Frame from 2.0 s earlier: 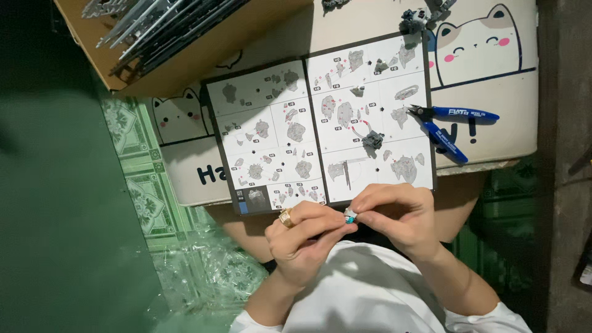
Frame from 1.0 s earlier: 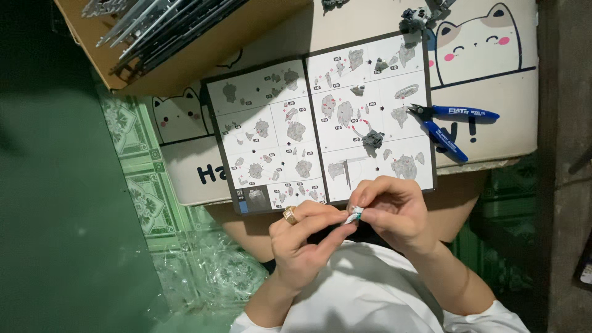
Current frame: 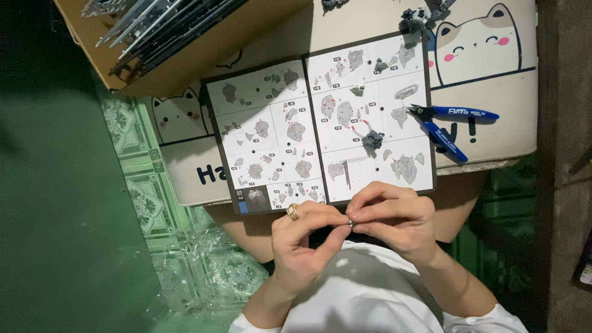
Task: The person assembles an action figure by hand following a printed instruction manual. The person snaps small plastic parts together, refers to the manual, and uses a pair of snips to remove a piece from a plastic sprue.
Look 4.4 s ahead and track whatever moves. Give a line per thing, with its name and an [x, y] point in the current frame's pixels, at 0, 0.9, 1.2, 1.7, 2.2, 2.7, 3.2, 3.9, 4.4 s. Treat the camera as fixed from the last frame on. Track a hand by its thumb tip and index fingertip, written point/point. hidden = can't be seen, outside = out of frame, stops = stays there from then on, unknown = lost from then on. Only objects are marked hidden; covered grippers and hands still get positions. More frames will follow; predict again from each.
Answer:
small white and teal plastic part: [352, 223] [354, 218] [354, 232] [361, 256] [356, 246] [357, 230] [360, 245] [356, 234] [353, 230]
left hand: [347, 226]/[344, 220] [345, 222]/[344, 218] [345, 231]/[346, 227] [356, 250]/[356, 249] [354, 245]/[352, 240] [352, 239]/[347, 230] [354, 248]/[352, 241] [351, 236]/[351, 229] [347, 233]/[348, 227]
right hand: [355, 228]/[354, 219] [361, 217]/[358, 213] [358, 232]/[360, 223] [369, 248]/[368, 239] [372, 258]/[361, 234] [366, 244]/[370, 218] [367, 245]/[366, 236] [361, 233]/[359, 224] [363, 229]/[358, 227]

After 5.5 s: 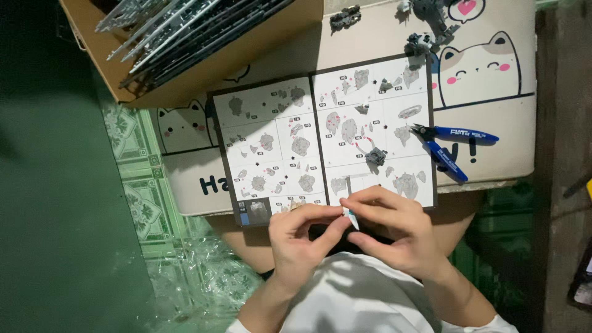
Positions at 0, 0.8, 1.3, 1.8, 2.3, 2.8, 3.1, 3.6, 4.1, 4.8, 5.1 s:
small white and teal plastic part: [351, 216] [369, 290] [367, 307] [362, 312] [345, 265] [333, 214] [317, 197] [318, 189] [326, 188] [333, 202] [338, 213]
dark grey blocky subassembly: [376, 158] [376, 158] [376, 158] [376, 158] [376, 158] [376, 158] [376, 158] [367, 164] [384, 182] [370, 212] [366, 225]
left hand: [347, 219]/[341, 211] [360, 295]/[354, 288] [361, 312]/[358, 309] [354, 312]/[356, 312] [339, 266]/[338, 262] [328, 217]/[327, 211] [310, 201]/[312, 194] [311, 193]/[312, 190] [319, 193]/[318, 186] [330, 210]/[326, 203] [336, 223]/[328, 216]
right hand: [349, 234]/[343, 204] [367, 290]/[377, 272] [370, 300]/[371, 292] [369, 302]/[368, 299] [349, 267]/[347, 260] [346, 224]/[342, 196] [385, 173]/[381, 144] [378, 176]/[377, 161] [396, 182]/[384, 185] [383, 206]/[371, 213] [378, 226]/[371, 220]

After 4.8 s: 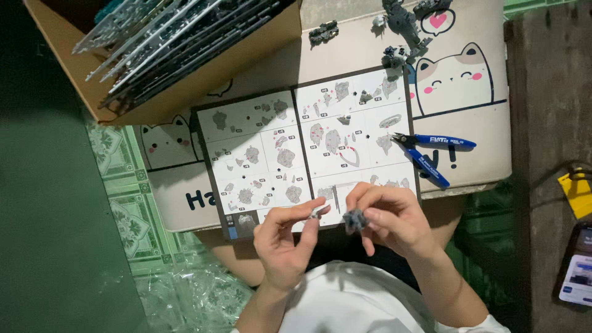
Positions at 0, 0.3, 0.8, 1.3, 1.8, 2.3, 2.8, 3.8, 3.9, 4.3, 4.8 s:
small white and teal plastic part: [317, 212] [323, 222] [311, 208] [314, 190] [315, 177] [318, 178] [318, 178] [333, 186] [335, 201] [347, 261] [348, 296]
dark grey blocky subassembly: [354, 220] [350, 234] [360, 215] [360, 184] [362, 159] [365, 162] [371, 165] [356, 192] [356, 200] [363, 252] [360, 284]
left hand: [315, 220]/[310, 213] [321, 233]/[312, 226] [308, 215]/[305, 208] [307, 193]/[310, 184] [314, 181]/[314, 172] [315, 180]/[317, 173] [318, 182]/[316, 173] [336, 196]/[329, 180] [334, 210]/[331, 196] [347, 265]/[340, 254] [349, 299]/[346, 293]
right hand: [366, 213]/[356, 221] [362, 233]/[355, 228] [370, 214]/[355, 193] [366, 191]/[358, 175] [367, 165]/[359, 152] [371, 168]/[359, 153] [374, 171]/[367, 161] [364, 198]/[357, 188] [363, 207]/[359, 197] [368, 255]/[357, 246] [365, 284]/[360, 273]

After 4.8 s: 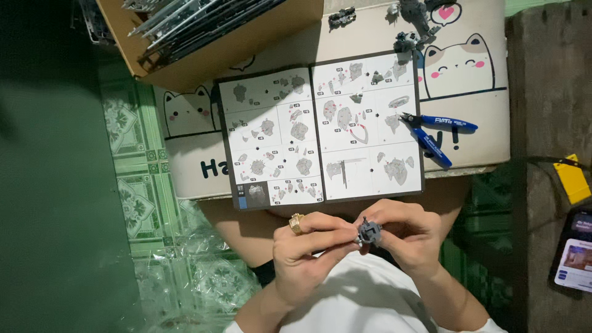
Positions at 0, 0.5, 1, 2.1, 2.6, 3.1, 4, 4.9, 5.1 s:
small white and teal plastic part: [358, 240] [355, 250] [354, 248] [346, 246] [335, 223] [333, 238] [332, 219] [333, 251] [333, 266]
dark grey blocky subassembly: [369, 232] [367, 242] [363, 245] [354, 245] [344, 221] [340, 235] [342, 215] [340, 250] [340, 265]
left hand: [358, 243]/[356, 236] [355, 254]/[352, 244] [353, 255]/[350, 244] [342, 250]/[343, 240] [331, 230]/[330, 214] [330, 240]/[329, 230] [328, 229]/[326, 217] [328, 252]/[329, 242] [327, 266]/[328, 264]
right hand: [373, 233]/[369, 223] [371, 242]/[371, 229] [373, 251]/[370, 236] [359, 255]/[358, 238] [351, 229]/[345, 215] [347, 238]/[339, 234] [351, 221]/[347, 206] [343, 247]/[337, 247] [359, 269]/[349, 259]

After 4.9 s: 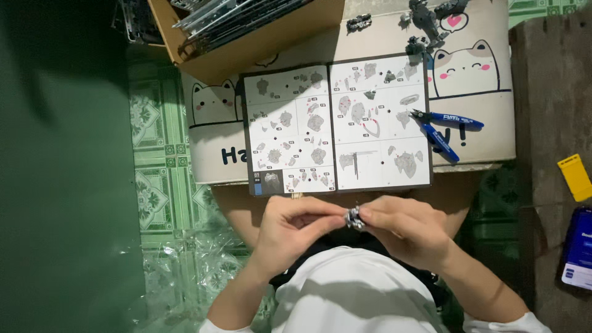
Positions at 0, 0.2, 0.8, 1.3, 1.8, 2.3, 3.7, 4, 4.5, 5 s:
small white and teal plastic part: [349, 219] [349, 230] [349, 198] [350, 216] [350, 232] [349, 220] hidden hidden hidden hidden
dark grey blocky subassembly: [355, 218] [356, 229] [357, 193] [359, 215] [359, 229] [358, 219] [358, 227] [353, 224] [347, 223] [348, 215]
left hand: [343, 222]/[346, 211] [344, 231]/[345, 228] [338, 204]/[337, 200] [348, 224]/[347, 222] [346, 235]/[348, 234] [347, 225]/[350, 223] [351, 227]/[356, 219] [346, 225]/[351, 216] [339, 222]/[346, 210] [343, 222]/[342, 212]
right hand: [358, 217]/[353, 214] [374, 234]/[364, 223] [364, 198]/[362, 186] [366, 223]/[367, 210] [362, 234]/[355, 232] [359, 223]/[353, 226] outside outside outside [564, 259]/[572, 246]

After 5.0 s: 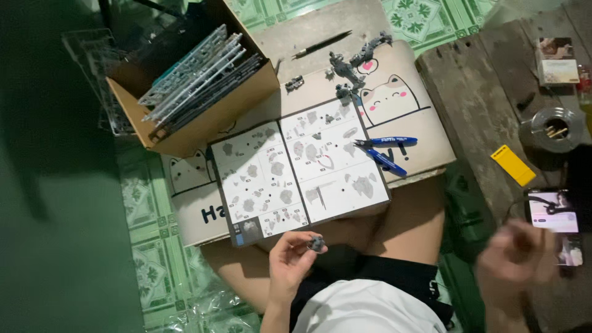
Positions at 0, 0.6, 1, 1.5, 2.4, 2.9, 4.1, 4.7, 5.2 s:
dark grey blocky subassembly: [316, 243] [331, 251] [314, 234] [296, 152] [294, 114] [297, 114] [291, 111] [291, 108] [295, 114]
blue-handled snips: [382, 150] [382, 150] [382, 150] [376, 134] [381, 111] stops
tiny dark triangular armor piece: [316, 136] [316, 136] [316, 136] [316, 136] [319, 100] [321, 80] stops
left hand: [313, 251]/[310, 242] [338, 259]/[329, 246] [326, 245]/[318, 227] [304, 163]/[298, 144] [300, 122]/[299, 108] [300, 122]/[303, 107] [295, 124]/[297, 104] [292, 117]/[296, 101] [294, 124]/[296, 104]
right hand: [512, 239]/[520, 226] [338, 259]/[331, 248] [344, 219]/[333, 205] [377, 143]/[376, 125] [323, 119]/[318, 118] [328, 76]/[320, 68] [361, 21]/[359, 25] stops

